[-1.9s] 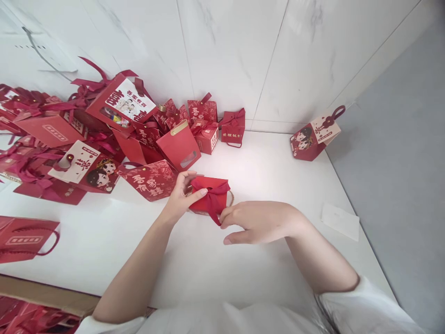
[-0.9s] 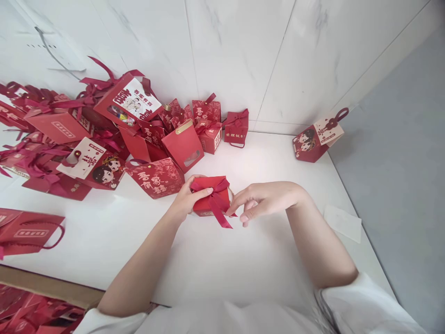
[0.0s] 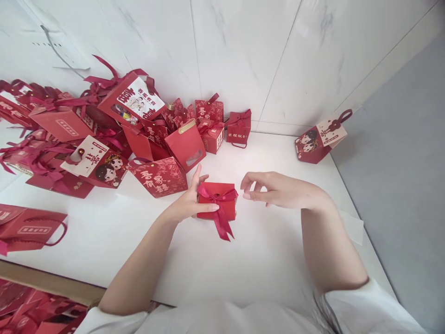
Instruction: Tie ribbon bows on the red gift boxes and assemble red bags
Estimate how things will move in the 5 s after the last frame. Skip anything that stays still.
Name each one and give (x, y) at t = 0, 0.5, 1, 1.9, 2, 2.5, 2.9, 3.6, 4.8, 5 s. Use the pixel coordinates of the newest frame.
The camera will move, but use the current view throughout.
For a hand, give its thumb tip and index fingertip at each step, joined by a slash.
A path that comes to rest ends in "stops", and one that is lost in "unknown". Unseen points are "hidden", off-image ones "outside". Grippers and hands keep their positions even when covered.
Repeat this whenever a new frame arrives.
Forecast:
red gift box with ribbon bow and gold cord handles: (216, 201) (218, 208) (223, 183) (224, 192) (225, 190) (225, 184) (223, 176) (225, 174) (226, 180) (227, 180)
left hand: (219, 205)/(202, 165) (206, 227)/(220, 196) (219, 200)/(212, 166) (220, 201)/(213, 168) (220, 203)/(212, 168) (218, 202)/(214, 169) (211, 185)/(215, 168) (213, 183)/(213, 168) (212, 184)/(216, 169) (212, 184)/(217, 170)
right hand: (244, 196)/(245, 195) (255, 207)/(241, 175) (250, 196)/(237, 157) unknown

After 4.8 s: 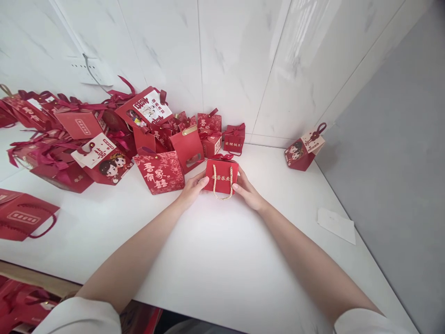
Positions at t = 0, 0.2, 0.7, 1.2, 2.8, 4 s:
red gift box with ribbon bow and gold cord handles: (222, 176) (223, 176) (222, 175) (224, 173) (225, 175) (212, 197)
left hand: (209, 178)/(214, 168) (209, 178)/(214, 168) (221, 187)/(214, 166) (211, 177)/(210, 164) (202, 171)/(227, 186) (205, 193)/(206, 168)
right hand: (234, 184)/(237, 161) (234, 183)/(236, 161) (234, 181)/(239, 161) (236, 179)/(239, 161) (247, 172)/(236, 165) (240, 190)/(233, 190)

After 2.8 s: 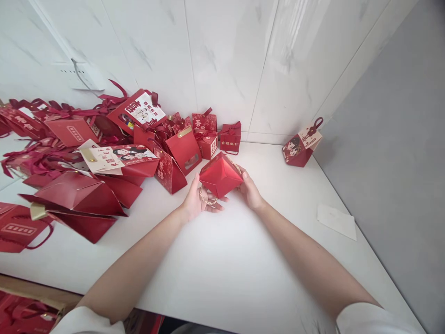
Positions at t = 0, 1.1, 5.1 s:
red gift box with ribbon bow and gold cord handles: (221, 176) (209, 199) hidden
red gift box with cartoon couple and cream flap: (127, 161) (127, 161) (106, 175)
bunch of red folded boxes with a gold clasp: (80, 204) (80, 204) (61, 210)
left hand: (197, 174)/(224, 188) (202, 195)/(203, 169) (92, 226)/(83, 207)
right hand: (243, 172)/(232, 165) (237, 190)/(231, 191) (114, 192)/(110, 158)

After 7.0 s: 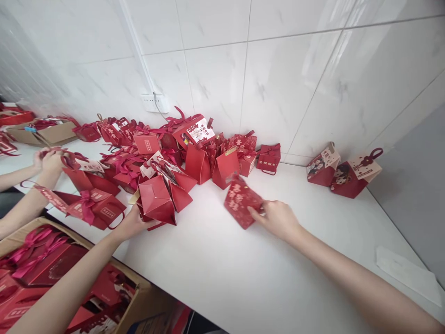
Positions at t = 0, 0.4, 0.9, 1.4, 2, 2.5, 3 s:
red floral-print gift box: (243, 202) (300, 169) (328, 144) stops
bunch of red folded boxes with a gold clasp: (156, 201) (157, 201) (162, 212) (235, 216) (301, 169) (288, 164) (303, 164)
left hand: (161, 220)/(157, 198) (159, 221)/(154, 196) (160, 237)/(161, 202) (227, 241)/(231, 209) (280, 193)/(282, 175) (274, 190)/(273, 174) (284, 188)/(284, 173)
right hand: (252, 206)/(260, 213) (306, 162)/(323, 172) (183, 248)/(191, 197) (242, 242)/(251, 200) (284, 186)/(302, 173) (278, 179)/(291, 168) (294, 178)/(301, 173)

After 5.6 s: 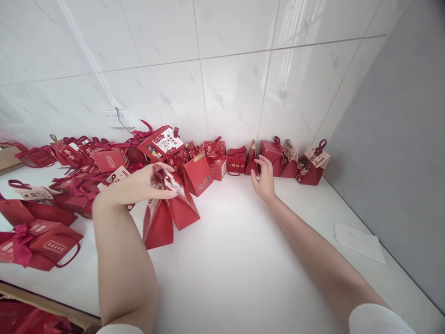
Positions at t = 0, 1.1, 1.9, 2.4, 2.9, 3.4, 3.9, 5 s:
pair of red gift boxes with white illustrated flaps: (169, 209) (273, 191) (310, 181) stops
red window bag with gold clasp: (199, 173) (199, 173) (199, 173) (197, 170) (218, 187) (245, 193) stops
left hand: (182, 192)/(180, 172) (248, 213)/(253, 197) (227, 194)/(224, 187) (210, 179)/(194, 166) (214, 189)/(215, 183) (241, 207)/(241, 191) stops
right hand: (254, 170)/(255, 160) (271, 175)/(280, 173) (254, 195)/(257, 191) (254, 185)/(252, 181) (253, 176)/(246, 176) (253, 176)/(251, 173) (253, 175)/(244, 177) (252, 178)/(248, 175)

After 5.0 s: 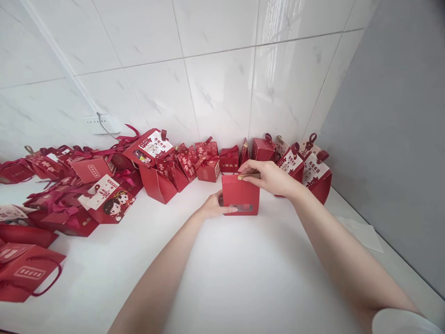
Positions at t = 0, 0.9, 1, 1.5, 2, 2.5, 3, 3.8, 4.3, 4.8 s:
red window bag with gold clasp: (241, 195) (230, 219) (230, 219) (229, 221) (229, 221) (228, 222) (229, 221) (230, 220) (232, 220) (234, 228)
left hand: (236, 208)/(235, 191) (227, 201)/(226, 208) (227, 202)/(226, 209) (226, 202)/(225, 207) (230, 199)/(224, 205) (234, 207)/(222, 208) (234, 208)/(214, 209) (221, 207)/(221, 203) (229, 201)/(224, 205) (230, 206)/(226, 211)
right hand: (245, 179)/(241, 176) (235, 199)/(238, 203) (235, 199)/(238, 205) (237, 198)/(230, 206) (248, 191)/(239, 192) (252, 194)/(247, 199) (253, 196)/(249, 198) (249, 204)/(247, 200) (235, 197)/(237, 204) (237, 202)/(235, 211)

